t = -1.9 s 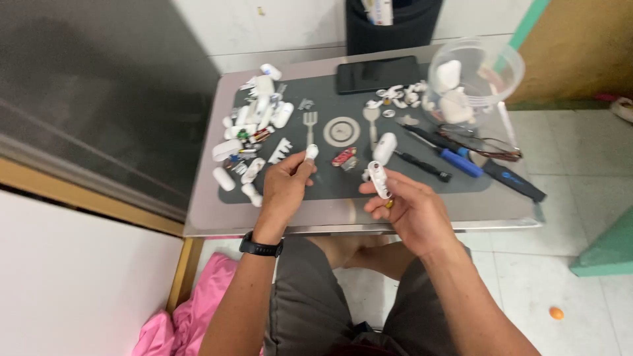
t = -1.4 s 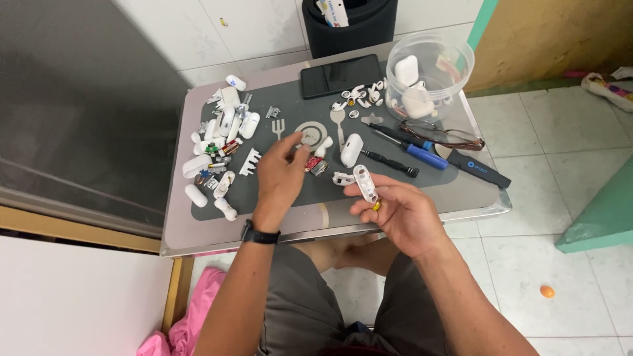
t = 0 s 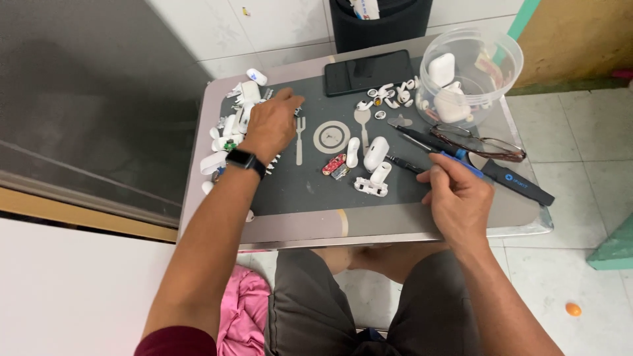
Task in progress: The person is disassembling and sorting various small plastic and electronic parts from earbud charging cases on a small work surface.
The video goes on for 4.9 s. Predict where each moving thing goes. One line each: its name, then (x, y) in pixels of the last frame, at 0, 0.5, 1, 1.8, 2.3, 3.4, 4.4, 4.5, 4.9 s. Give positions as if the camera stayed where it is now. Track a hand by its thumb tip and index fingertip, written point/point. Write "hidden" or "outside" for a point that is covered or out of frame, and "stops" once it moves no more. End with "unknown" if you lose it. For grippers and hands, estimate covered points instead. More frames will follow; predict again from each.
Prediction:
small metal hinge: (298, 111) (298, 142) (297, 178) (278, 182) (286, 187) (346, 192) stops
white earbud case lid: (268, 123) (268, 123) (268, 123) (268, 123) (268, 123) (268, 123) (300, 179) (304, 168) (321, 157)
left hand: (291, 117)/(302, 105) (261, 80)/(262, 63) (293, 181)/(294, 165) (265, 184)/(273, 171) (271, 188)/(279, 177) (322, 191)/(326, 184) (304, 195)/(298, 209) (305, 184)/(300, 192) (306, 197)/(308, 192)
right hand: (439, 171)/(431, 156) (427, 169)/(419, 160) (427, 174)/(419, 162) (429, 175)/(419, 164) (430, 174)/(419, 164) (434, 177)/(424, 166) stops

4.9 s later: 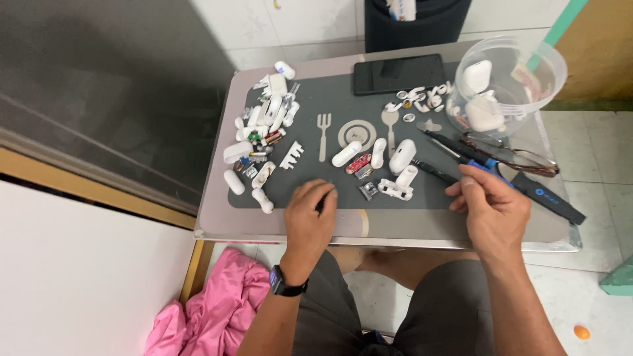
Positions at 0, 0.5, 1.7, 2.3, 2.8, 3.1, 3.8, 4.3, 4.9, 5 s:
white plastic inner frame: (395, 190) (395, 190) (395, 190) (395, 190) (399, 182) (403, 197) (389, 213) (393, 211) stops
red circuit board with battery: (359, 164) (359, 164) (359, 164) (359, 164) (359, 165) (359, 166) (359, 168) (343, 182) stops
left hand: (330, 192)/(333, 188) (341, 196)/(343, 193) (341, 189)/(345, 184) (350, 183)/(350, 172) (386, 212)/(392, 196) (390, 204)/(396, 198) (356, 186)/(357, 169) (340, 195)/(338, 176) (352, 190)/(344, 179) (350, 191)/(343, 183)
right hand: (469, 179)/(458, 168) (467, 179)/(461, 164) (454, 186)/(445, 174) (405, 206)/(414, 181) (412, 189)/(412, 160) (403, 203)/(404, 191) (390, 222)/(391, 208) (397, 216)/(396, 201) (415, 193)/(414, 184) (418, 191)/(415, 184)

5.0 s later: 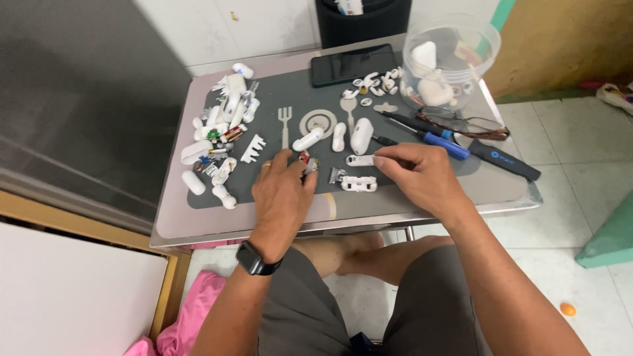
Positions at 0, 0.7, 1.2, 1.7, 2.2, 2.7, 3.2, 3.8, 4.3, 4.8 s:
red circuit board with battery: (308, 162) (312, 166) (308, 165) (312, 170) (311, 164) (306, 168) (306, 168) (312, 172) (285, 167) (314, 154)
left hand: (313, 174)/(305, 167) (306, 176)/(309, 167) (310, 175)/(309, 164) (316, 179)/(310, 162) (323, 188)/(321, 172) (331, 193)/(332, 175) (283, 174)/(282, 162) (313, 183)/(308, 175) (271, 170)/(273, 163) (291, 164)/(286, 156)
right hand: (376, 160)/(373, 154) (368, 192)/(360, 175) (363, 193)/(350, 178) (372, 192)/(360, 175) (362, 174)/(363, 186) (361, 193)/(350, 176) (364, 185)/(358, 170) (368, 192)/(357, 179) stops

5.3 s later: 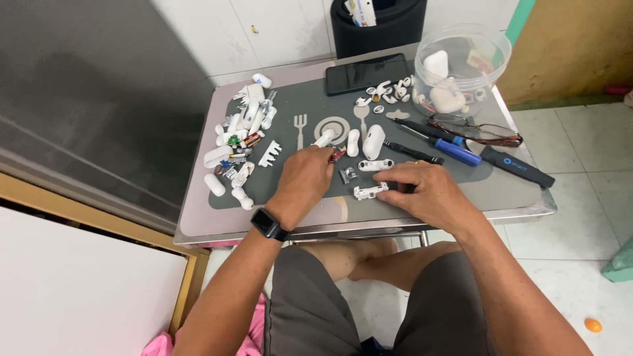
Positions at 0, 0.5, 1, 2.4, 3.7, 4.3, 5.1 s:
white plastic inner frame: (370, 191) (371, 189) (372, 189) (385, 190) stops
red circuit board with battery: (337, 154) (322, 179) (329, 179) (380, 178) (378, 179) (379, 178) (383, 184)
left hand: (329, 164)/(330, 161) (303, 179)/(299, 171) (326, 187)/(333, 164) (366, 190)/(365, 170) (370, 194)/(367, 168) (375, 185)/(377, 184) (378, 204)/(381, 168)
right hand: (383, 197)/(373, 180) (383, 192)/(372, 174) (383, 192)/(373, 174) (385, 183)/(379, 169) (388, 175)/(380, 174) (391, 176)/(382, 175) (391, 184)/(383, 177)

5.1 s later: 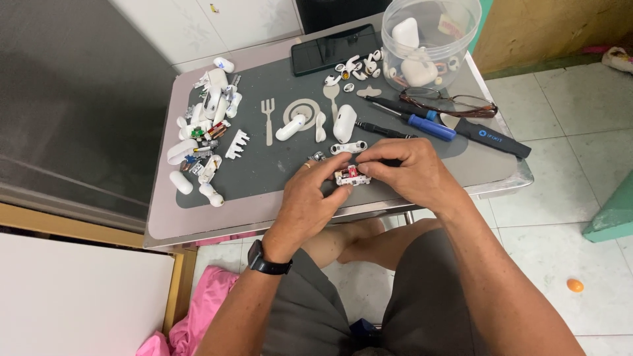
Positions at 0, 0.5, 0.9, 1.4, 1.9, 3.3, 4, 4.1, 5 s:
left hand: (351, 191)/(350, 153) (350, 190)/(350, 156) (339, 179)/(339, 161) (337, 181)/(330, 157) (334, 170)/(334, 157) (347, 174)/(346, 153) (342, 169)/(340, 153) (343, 170)/(342, 154) (346, 169)/(342, 158)
right hand: (361, 169)/(352, 162) (362, 171)/(352, 164) (355, 184)/(344, 145) (338, 182)/(339, 154) (353, 176)/(354, 146) (359, 174)/(357, 146) (361, 167)/(359, 146) stops

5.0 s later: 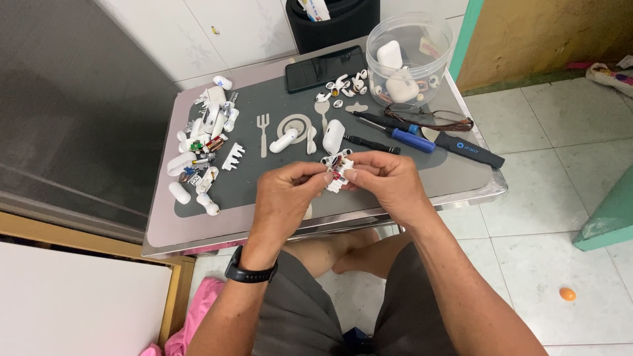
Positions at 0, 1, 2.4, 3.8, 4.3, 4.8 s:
white plastic inner frame: (340, 178) (343, 176) (338, 183) (329, 183) stops
red circuit board with battery: (335, 170) (335, 177) (343, 174) (328, 179) (326, 176) (326, 183)
left hand: (331, 178)/(327, 168) (329, 187)/(335, 164) (347, 191)/(339, 162) (321, 190)/(319, 167) (314, 181)/(319, 168) (321, 192)/(322, 170)
right hand: (345, 174)/(343, 158) (341, 188)/(340, 166) (352, 172)/(345, 155) (340, 198)/(339, 167) (340, 177)/(333, 163) (338, 193)/(332, 168)

